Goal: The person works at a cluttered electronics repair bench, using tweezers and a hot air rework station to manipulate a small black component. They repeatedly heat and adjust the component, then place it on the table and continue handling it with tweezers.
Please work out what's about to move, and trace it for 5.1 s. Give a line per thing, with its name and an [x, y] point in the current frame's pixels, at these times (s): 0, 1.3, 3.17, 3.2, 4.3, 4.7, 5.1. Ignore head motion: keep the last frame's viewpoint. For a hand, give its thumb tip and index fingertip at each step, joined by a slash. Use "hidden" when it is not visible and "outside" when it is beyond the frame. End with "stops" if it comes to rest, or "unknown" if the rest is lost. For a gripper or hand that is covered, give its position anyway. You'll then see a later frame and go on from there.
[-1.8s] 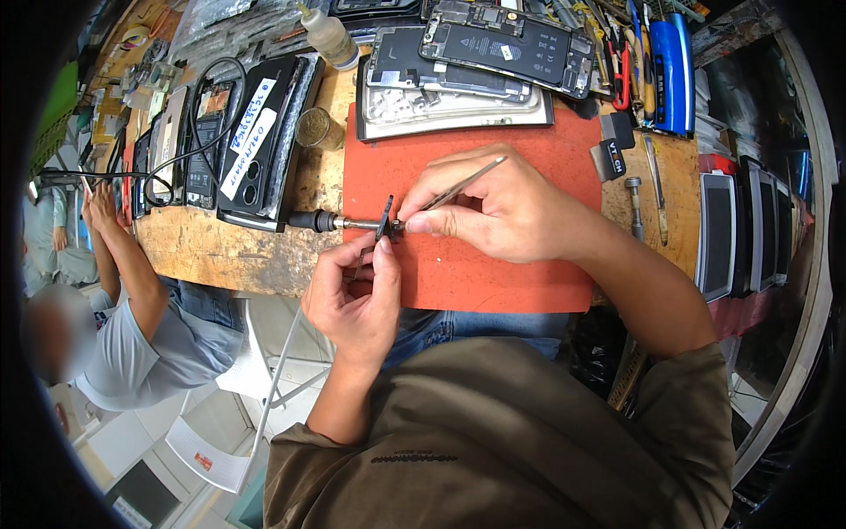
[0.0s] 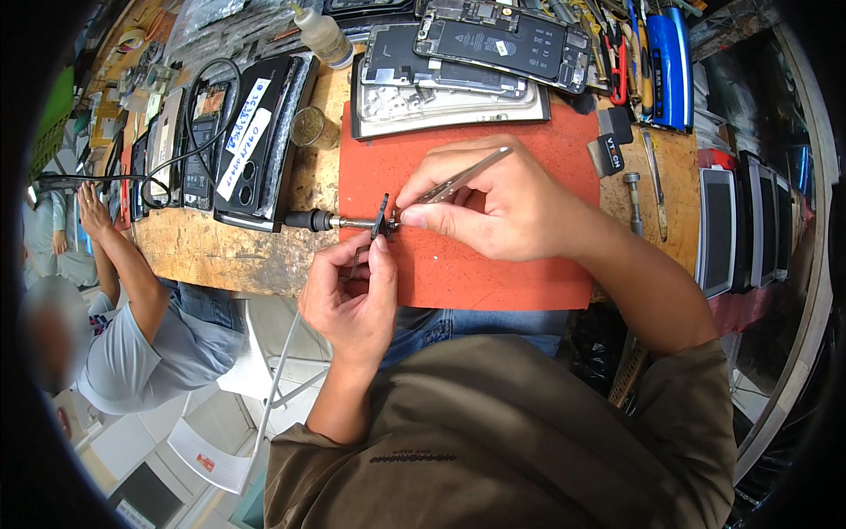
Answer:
metal tweezers: [456, 181] [482, 240] [501, 201] [503, 197] [518, 176] [551, 176] [550, 257]
right hand: [417, 216]/[414, 208] [434, 251]/[435, 227] [458, 212]/[457, 201] [464, 205]/[462, 197] [529, 152]/[513, 175] [546, 156]/[536, 177] [493, 241]/[512, 223]

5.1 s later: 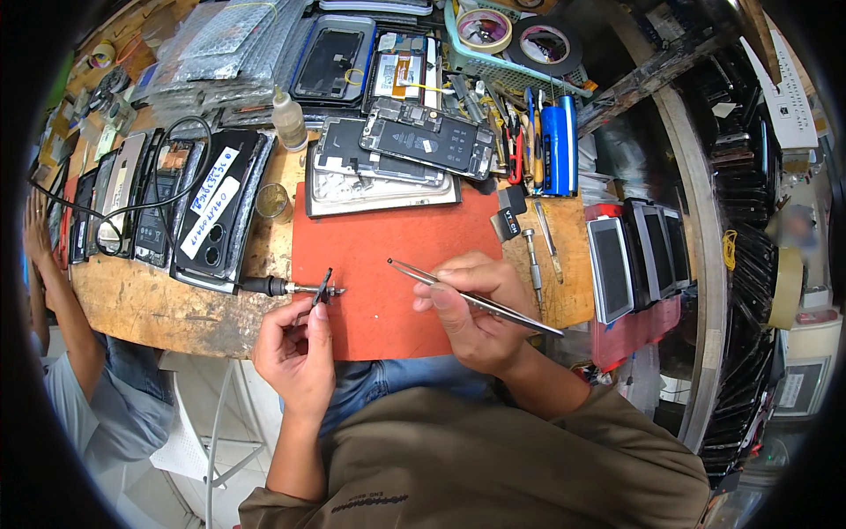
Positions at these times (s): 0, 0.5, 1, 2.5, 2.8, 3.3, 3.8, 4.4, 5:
metal tweezers: [473, 299] [463, 300] [461, 284] [465, 327] [463, 326] stops
right hand: [428, 293]/[443, 277] [426, 293]/[434, 277] [422, 280]/[427, 266] [432, 313]/[441, 300] stops

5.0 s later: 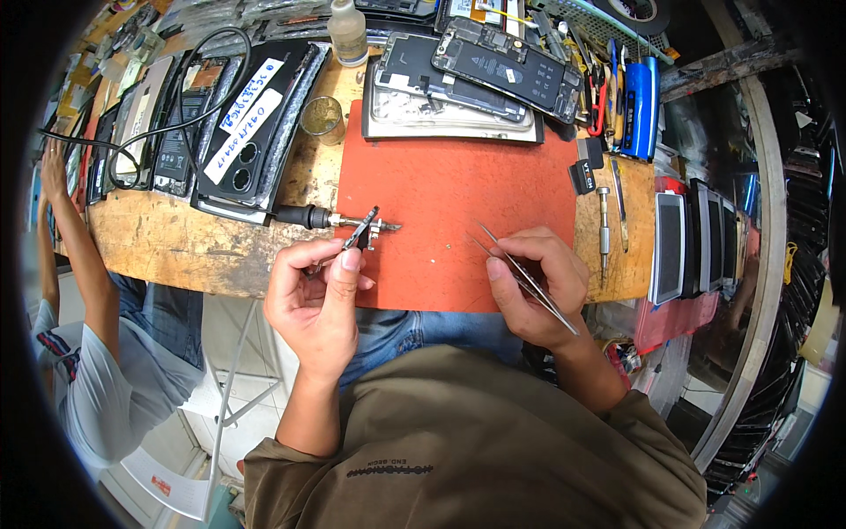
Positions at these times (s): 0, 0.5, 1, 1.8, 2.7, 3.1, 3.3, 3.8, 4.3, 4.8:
small black phone component: [361, 230] [335, 244] [229, 254] [276, 269] [231, 238] [228, 244] [230, 247] [249, 251] [268, 253] [293, 258]
metal tweezers: [522, 276] [567, 220] stops
left hand: [352, 255]/[336, 244] [329, 269]/[314, 261] [227, 275]/[217, 271] [268, 282]/[257, 276] [226, 257]/[224, 256] [224, 261]/[220, 258] [224, 264]/[219, 260] [241, 267]/[233, 263] [259, 266]/[252, 261] [289, 271]/[279, 268]
right hand: [492, 262]/[506, 243] [566, 210]/[561, 185] [457, 289]/[451, 271] [404, 327]/[403, 320] [586, 54]/[584, 48] [571, 37]/[569, 33] [505, 17]/[498, 10] [498, 19]/[502, 18] outside [140, 13]/[138, 6]

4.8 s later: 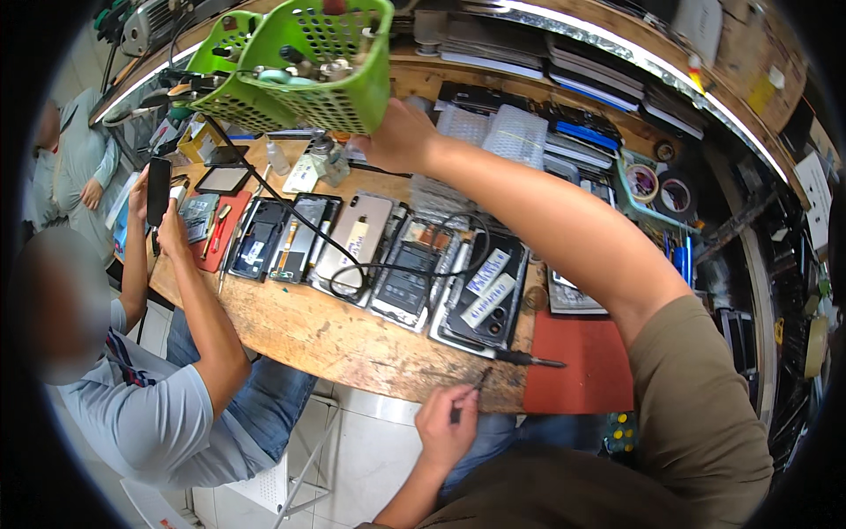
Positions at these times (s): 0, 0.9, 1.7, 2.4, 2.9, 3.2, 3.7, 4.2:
small black phone component: [478, 384] [495, 386] [472, 401] [478, 390] stops
left hand: [472, 393]/[467, 390] [486, 402]/[483, 394] [479, 395]/[476, 392] [468, 402]/[464, 399] [466, 399]/[459, 396] unknown
right hand: [362, 138]/[355, 126] [339, 123]/[333, 116] [334, 123]/[332, 117] [524, 406]/[523, 399] [509, 411]/[505, 400] stops

